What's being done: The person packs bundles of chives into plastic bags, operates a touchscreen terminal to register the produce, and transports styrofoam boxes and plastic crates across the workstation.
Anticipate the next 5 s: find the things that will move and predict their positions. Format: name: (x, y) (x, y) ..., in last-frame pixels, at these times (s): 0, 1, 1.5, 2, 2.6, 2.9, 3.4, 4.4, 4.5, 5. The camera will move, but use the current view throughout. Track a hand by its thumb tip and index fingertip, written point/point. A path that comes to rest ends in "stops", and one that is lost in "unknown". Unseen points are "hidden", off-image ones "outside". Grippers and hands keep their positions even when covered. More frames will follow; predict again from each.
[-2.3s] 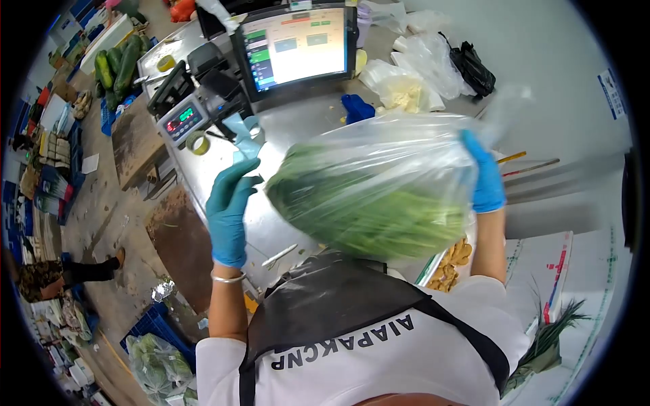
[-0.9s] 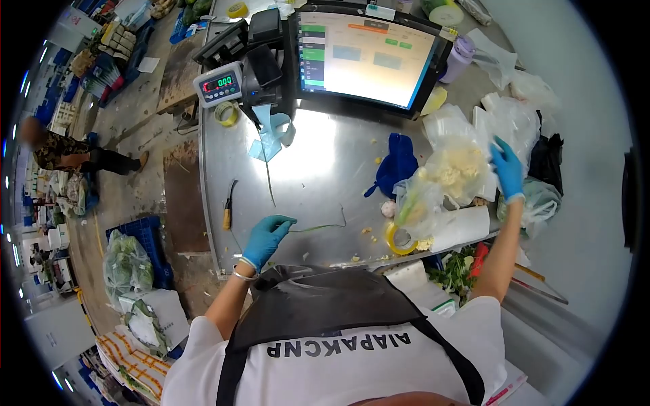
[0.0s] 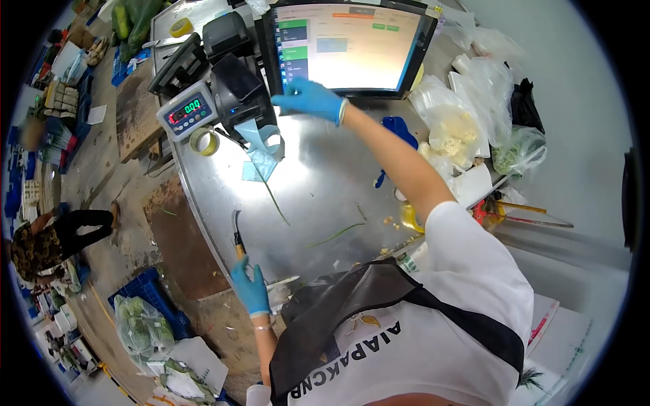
curved knife with wooden handle: (238, 239) (234, 248) (252, 237) (328, 166) (362, 163) stops
left hand: (256, 266)/(243, 258) (239, 253)/(239, 246) (260, 246)/(260, 232) (250, 247)/(237, 233) (226, 212)/(215, 209) stops
right hand: (276, 102)/(292, 107) (415, 232)/(414, 224) (443, 244)/(448, 225) (326, 192)/(332, 174) (315, 138)/(331, 135) (282, 110)/(303, 104) (299, 91)/(318, 83) (288, 91)/(307, 83) (288, 97)/(307, 89) (286, 115)/(304, 109)

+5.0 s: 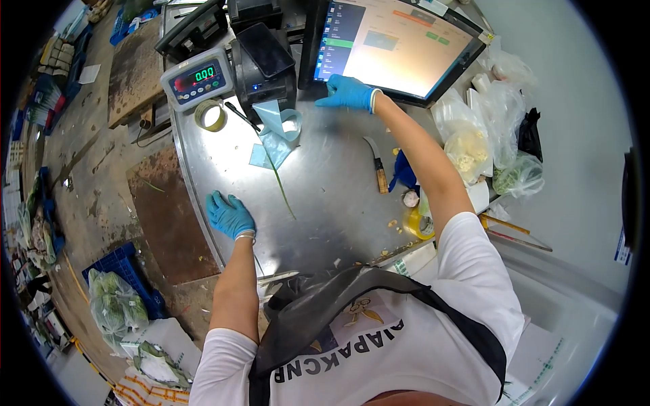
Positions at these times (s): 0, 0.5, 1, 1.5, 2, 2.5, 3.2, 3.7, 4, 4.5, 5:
light blue label backing strip: (275, 137) (275, 137) (275, 137) (275, 137) (275, 137) (275, 137) (275, 137) (275, 137) (272, 136) (273, 152) (279, 161)
left hand: (231, 197)/(217, 193) (231, 197)/(217, 192) (231, 197)/(217, 192) (231, 197)/(217, 193) (231, 196)/(216, 192) (231, 197)/(217, 193) (230, 198)/(216, 194) (274, 188)/(263, 172) (292, 188)/(284, 171) (255, 128)/(255, 128) (265, 125)/(269, 130)
right hand: (318, 103)/(337, 100) (315, 108)/(335, 105) (315, 91)/(337, 89) (320, 93)/(339, 90) (334, 79)/(355, 73) (321, 91)/(341, 85) (331, 195)/(329, 189) (371, 255)/(371, 237) (371, 262)/(371, 244) (331, 160)/(327, 153) (252, 112)/(262, 110)

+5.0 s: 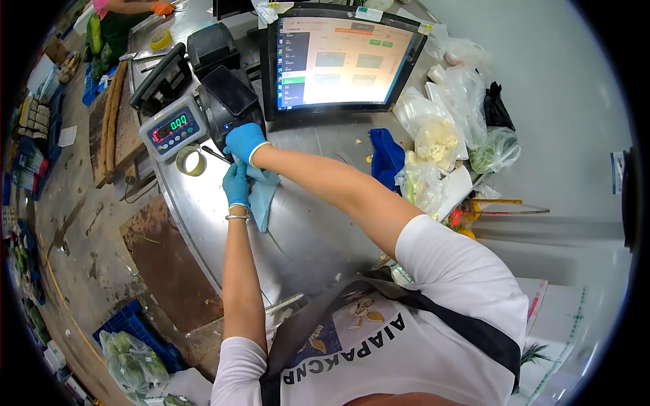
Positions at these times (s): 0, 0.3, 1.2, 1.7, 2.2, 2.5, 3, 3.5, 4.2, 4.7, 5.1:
light blue label backing strip: (262, 193) (277, 186) (484, 226) hidden hidden hidden hidden hidden hidden hidden hidden
left hand: (242, 160)/(246, 164) (275, 173)/(274, 171) (313, 252)/(309, 239) (245, 250)/(243, 250) (244, 246)/(241, 246) stops
right hand: (228, 150)/(237, 147) (232, 148)/(235, 146) (480, 226)/(479, 223) (413, 164)/(426, 161) (259, 51)/(284, 47) (282, 82)/(304, 74) (287, 81)/(306, 74) (264, 50)/(285, 48) (307, 92)/(323, 88) (367, 57)/(373, 67) (353, 82)/(367, 88)

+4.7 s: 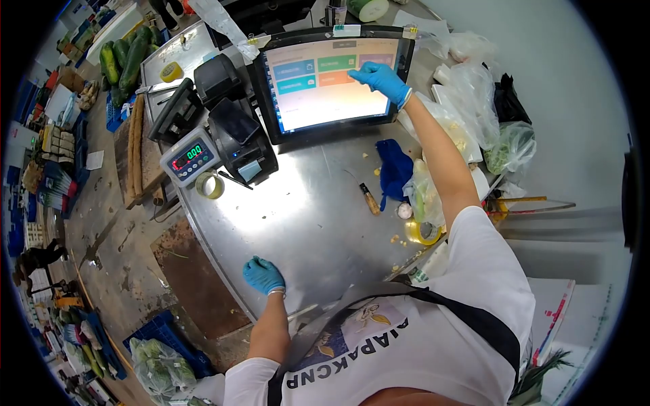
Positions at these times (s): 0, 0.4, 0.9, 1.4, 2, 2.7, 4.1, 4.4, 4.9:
white styrofoam box of ginger: (475, 315) (475, 315) (475, 315) (475, 315) (475, 315) (475, 315) (477, 352) (471, 363) (450, 343)
left hand: (259, 259)/(260, 263) (260, 258)/(260, 262) (259, 259)/(261, 264) (259, 258)/(260, 263) (261, 258)/(260, 262) (265, 262)/(263, 265) (411, 333)/(415, 316) (410, 330)/(412, 315) (410, 322)/(415, 309)
right hand: (350, 75)/(361, 83) (340, 103)/(356, 105) (317, 120)/(336, 121) (282, 101)/(300, 96) (372, 62)/(386, 67) (357, 286)/(355, 272) (437, 367)/(433, 369) (435, 369)/(434, 368) outside

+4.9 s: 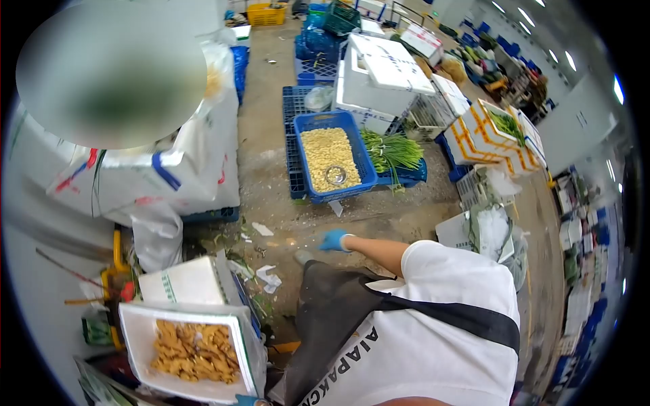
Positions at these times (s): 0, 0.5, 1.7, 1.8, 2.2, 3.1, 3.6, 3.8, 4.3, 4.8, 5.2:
white styrofoam box of ginger: (193, 351) (182, 322) stops
white styrofoam lid with blue-printed tape: (392, 64) (392, 64) (392, 64) (384, 65) (387, 67) (392, 77) stops
left hand: (233, 385)/(226, 393) (269, 213)/(262, 206) (266, 113)/(265, 115) (266, 106)/(266, 109) (250, 115)/(251, 117) (244, 88)/(244, 89) (255, 58)/(255, 59) (256, 39)/(257, 40) (232, 39)/(231, 41) (257, 19)/(255, 20) (263, 13)/(262, 15)
right hand: (318, 251)/(326, 250) (377, 206)/(379, 212) (377, 100)/(388, 106) (387, 76)/(393, 87) (382, 72)/(380, 82) (378, 81)/(372, 88) (372, 75)/(367, 82) (362, 63)/(358, 70) (317, 32)/(316, 36) (338, 17)/(335, 22) (335, 22)/(333, 24)

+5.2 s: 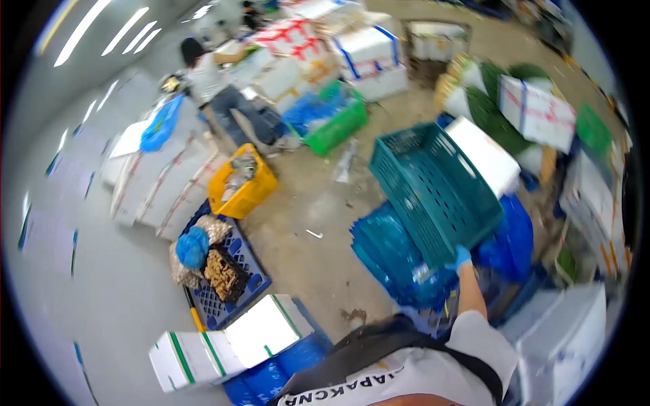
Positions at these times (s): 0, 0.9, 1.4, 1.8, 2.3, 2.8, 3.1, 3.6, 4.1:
dark teal plastic crate: (436, 193) (426, 364) outside hidden hidden (574, 361) (575, 370) hidden hidden
left hand: (306, 356)/(306, 357) (385, 350)/(388, 350) outside unknown
right hand: (455, 247)/(449, 245) outside outside unknown

